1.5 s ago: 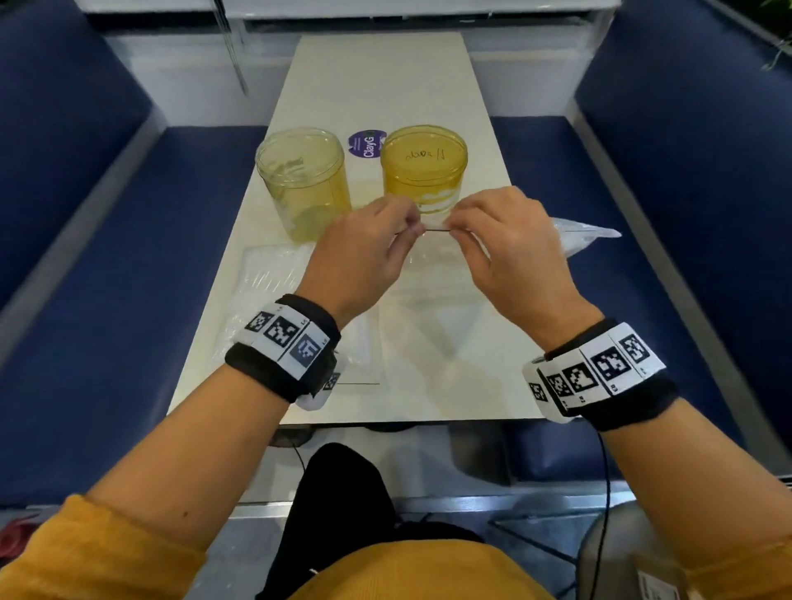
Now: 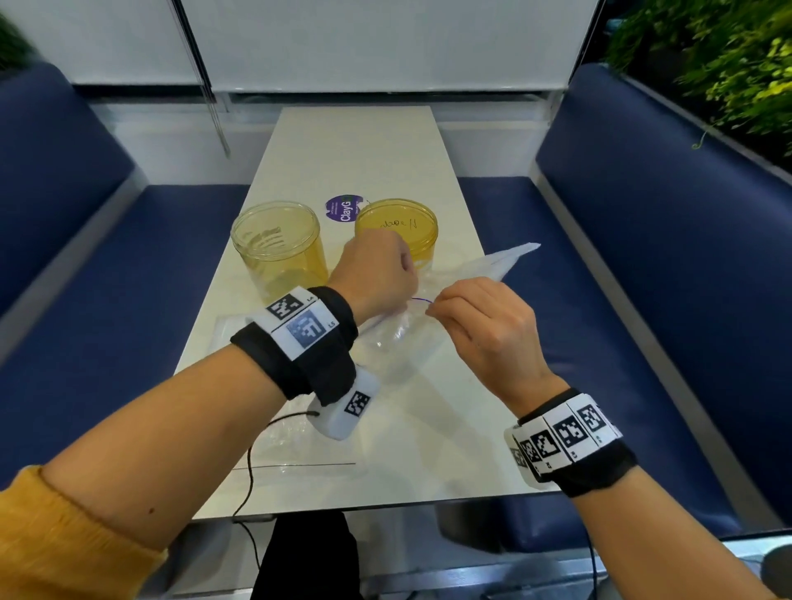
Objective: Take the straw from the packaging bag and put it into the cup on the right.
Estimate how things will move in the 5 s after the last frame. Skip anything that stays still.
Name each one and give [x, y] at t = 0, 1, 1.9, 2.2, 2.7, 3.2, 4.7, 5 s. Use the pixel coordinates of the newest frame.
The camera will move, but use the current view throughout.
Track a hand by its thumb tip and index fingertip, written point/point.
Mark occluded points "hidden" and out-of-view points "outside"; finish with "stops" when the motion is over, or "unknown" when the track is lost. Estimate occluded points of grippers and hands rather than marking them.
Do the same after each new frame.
clear zip bag of straws: [433, 303] [443, 325] [475, 356] [463, 367] [445, 360] [442, 384] [489, 328] [492, 362]
thin bunch of wrapped straws: hidden hidden [447, 255] [439, 248] [448, 64] [393, 212] [375, 219] [375, 219]
left hand: [400, 273]/[408, 288] [416, 286]/[436, 232] [462, 266]/[458, 250] [450, 278]/[452, 249] [419, 337]/[430, 284] [415, 370]/[445, 318] [479, 322]/[470, 249] [504, 319]/[481, 258]
right hand: [440, 297]/[441, 308] [413, 292]/[421, 270] [439, 248]/[451, 208] [413, 249]/[414, 245] outside/[436, 14] [374, 195]/[391, 178] [475, 299]/[476, 290] [465, 268]/[465, 260]

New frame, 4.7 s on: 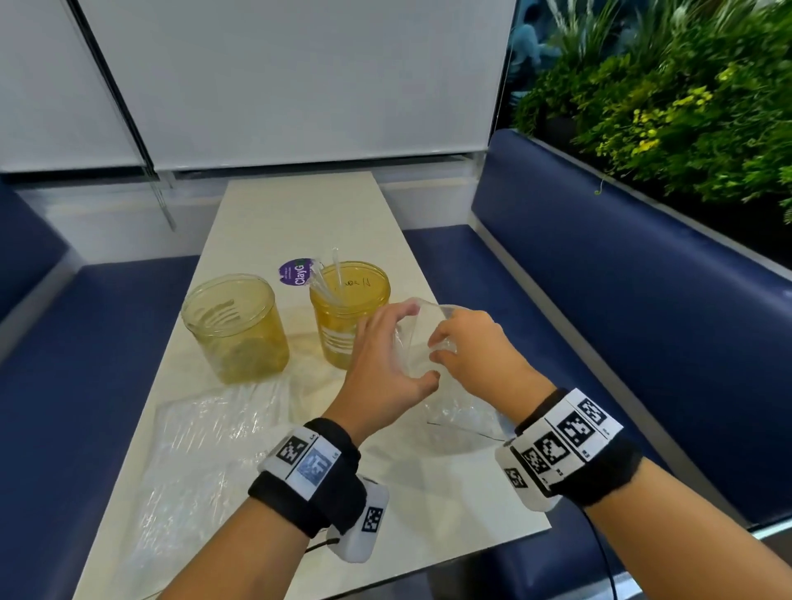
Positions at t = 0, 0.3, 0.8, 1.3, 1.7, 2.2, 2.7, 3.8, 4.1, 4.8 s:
clear zip bag of straws: [448, 377] [455, 410] [449, 413] [445, 425] [438, 407] [429, 391] [421, 399] [441, 386] [430, 341] [450, 401]
bunch of wrapped straws: hidden hidden [403, 323] [408, 310] [405, 255] [370, 157] [350, 257] [330, 287] stops
left hand: [438, 374]/[419, 306] [459, 368]/[430, 314] [428, 318]/[419, 308] [437, 354]/[408, 299] [432, 349]/[404, 315] [409, 362]/[390, 318] [401, 382]/[388, 332] [435, 393]/[413, 292] [417, 382]/[417, 294] [454, 392]/[431, 311]
right hand: [431, 351]/[431, 342] [417, 324]/[417, 316] [379, 356]/[386, 306] [389, 305]/[379, 302] [384, 205]/[381, 224] [357, 81]/[353, 104] [328, 229]/[335, 231] [397, 348]/[431, 373] [402, 385]/[420, 373] [437, 355]/[432, 330]

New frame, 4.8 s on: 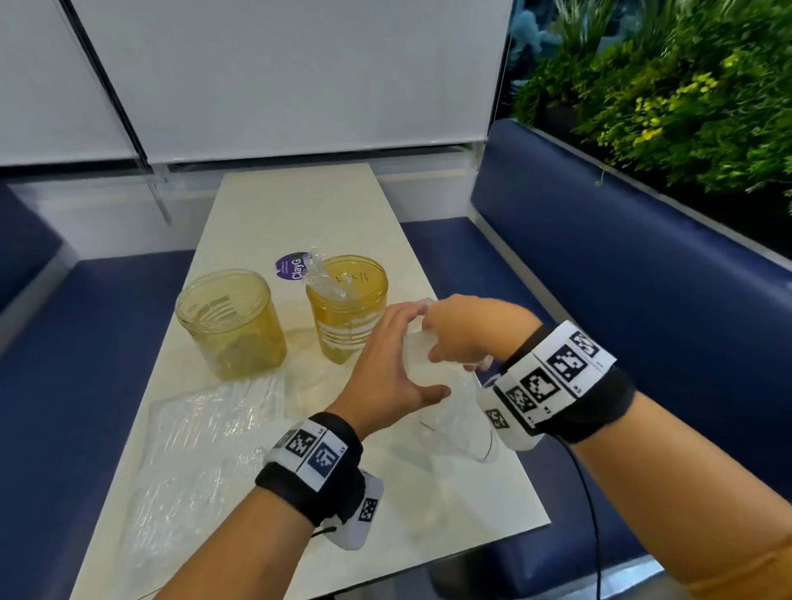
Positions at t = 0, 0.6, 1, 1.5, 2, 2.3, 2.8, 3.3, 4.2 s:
clear zip bag of straws: [448, 398] [430, 411] [423, 412] [395, 432] [401, 422] [401, 422] [436, 387] [453, 357] [455, 399]
bunch of wrapped straws: [421, 353] [391, 293] [383, 159] [346, 233] [342, 271] hidden hidden hidden hidden
left hand: [452, 389]/[429, 307] [414, 301]/[405, 283] [436, 373]/[408, 327] [373, 405]/[398, 360] [388, 390]/[405, 355] [388, 377]/[405, 340] [403, 363]/[424, 297] [426, 371]/[439, 312] [452, 334]/[432, 323]
right hand: [435, 351]/[429, 326] [350, 311]/[360, 291] [337, 117]/[346, 134] [314, 208]/[321, 210] [331, 244]/[313, 219] [336, 244]/[328, 219] [426, 310]/[429, 327] [433, 389]/[461, 379] [416, 343]/[408, 274]

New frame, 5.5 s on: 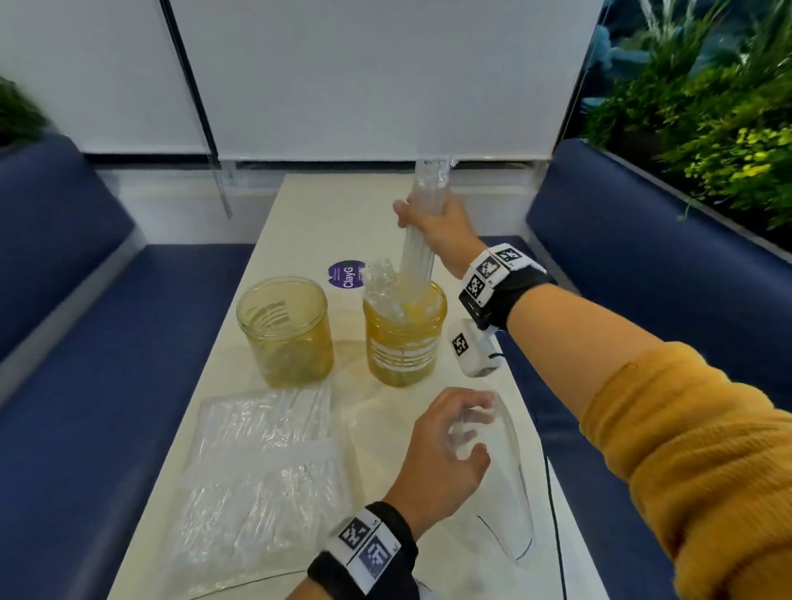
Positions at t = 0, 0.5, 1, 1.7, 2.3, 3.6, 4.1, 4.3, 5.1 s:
clear zip bag of straws: [497, 470] [492, 477] [488, 480] [529, 444] [533, 421] [511, 477] [492, 482] [495, 480] [495, 488]
bunch of wrapped straws: [423, 233] [409, 287] hidden hidden hidden hidden hidden hidden hidden
bunch of wrapped straws: hidden hidden hidden hidden hidden [474, 339] [458, 170] [424, 203] [399, 282]
left hand: [480, 445]/[495, 405] [480, 456]/[494, 415] [478, 452]/[496, 412] [480, 414]/[514, 359] [510, 432]/[517, 362] [524, 398]/[496, 363] [502, 457]/[486, 411] [489, 450]/[489, 408] [487, 456]/[497, 419]
right hand: [393, 207]/[407, 205] [387, 234]/[415, 188] [382, 260]/[387, 235] [513, 422]/[515, 433] [502, 437]/[515, 412] [449, 343]/[456, 339] [421, 159]/[432, 137] [395, 194]/[408, 178] [392, 238]/[376, 206]

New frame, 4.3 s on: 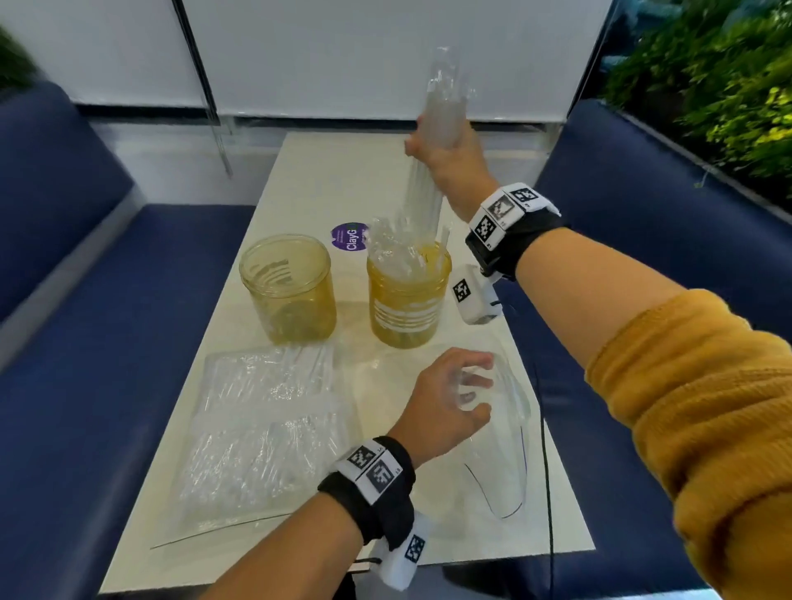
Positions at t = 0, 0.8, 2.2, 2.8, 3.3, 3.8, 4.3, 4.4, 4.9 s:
clear zip bag of straws: [493, 433] [492, 441] [530, 386] [530, 415] [510, 429] [501, 440] [484, 437] stops
bunch of wrapped straws: [433, 155] [404, 240] hidden hidden hidden hidden hidden hidden hidden
bunch of wrapped straws: hidden hidden hidden [496, 369] [506, 312] [486, 251] [413, 162] [410, 192] [416, 225]
left hand: [488, 406]/[490, 366] [486, 411]/[498, 376] [484, 366]/[517, 322] [506, 404]/[514, 338] [510, 337]/[509, 329] [512, 371]/[496, 341] [495, 396]/[487, 359] stops
right hand: [403, 145]/[417, 129] [399, 194]/[383, 160] [486, 419]/[518, 407] [520, 393]/[516, 387] [484, 309]/[495, 266] [434, 183]/[460, 224] [393, 121]/[390, 128] [391, 164]/[388, 171] [389, 201]/[418, 131]

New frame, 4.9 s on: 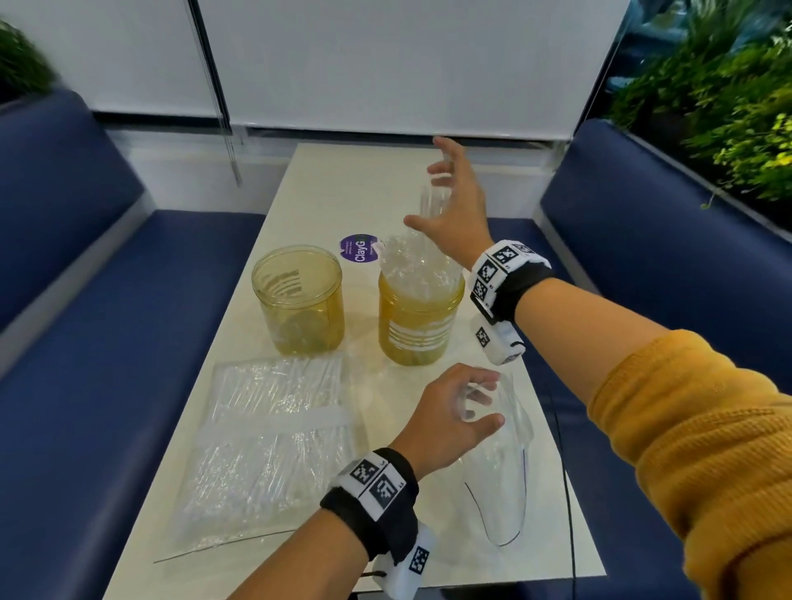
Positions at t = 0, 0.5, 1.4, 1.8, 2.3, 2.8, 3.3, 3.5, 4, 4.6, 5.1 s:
clear zip bag of straws: [495, 455] [485, 459] [524, 417] [513, 423] [509, 457] [496, 456] [498, 450] [488, 449] [482, 457] stops
bunch of wrapped straws: hidden hidden hidden hidden [497, 396] [466, 329] [487, 184] [465, 130] [435, 204] [440, 219] hidden
left hand: [503, 415]/[498, 380] [493, 414]/[488, 380] [478, 399]/[508, 349] [482, 411]/[506, 358] [518, 398]/[497, 370] [486, 341]/[493, 342] [501, 403]/[483, 363] [490, 405]/[477, 370] [482, 409]/[472, 378] [488, 413]/[481, 379] [486, 411]/[481, 380]
right hand: [404, 217]/[435, 149] [408, 212]/[409, 187] [476, 435]/[504, 419] [481, 440]/[498, 421] [489, 385]/[503, 364] [418, 362]/[433, 324] [451, 152]/[458, 158] [440, 90]/[455, 95] [410, 198]/[416, 201] [404, 150]/[463, 96] [411, 203]/[415, 218]

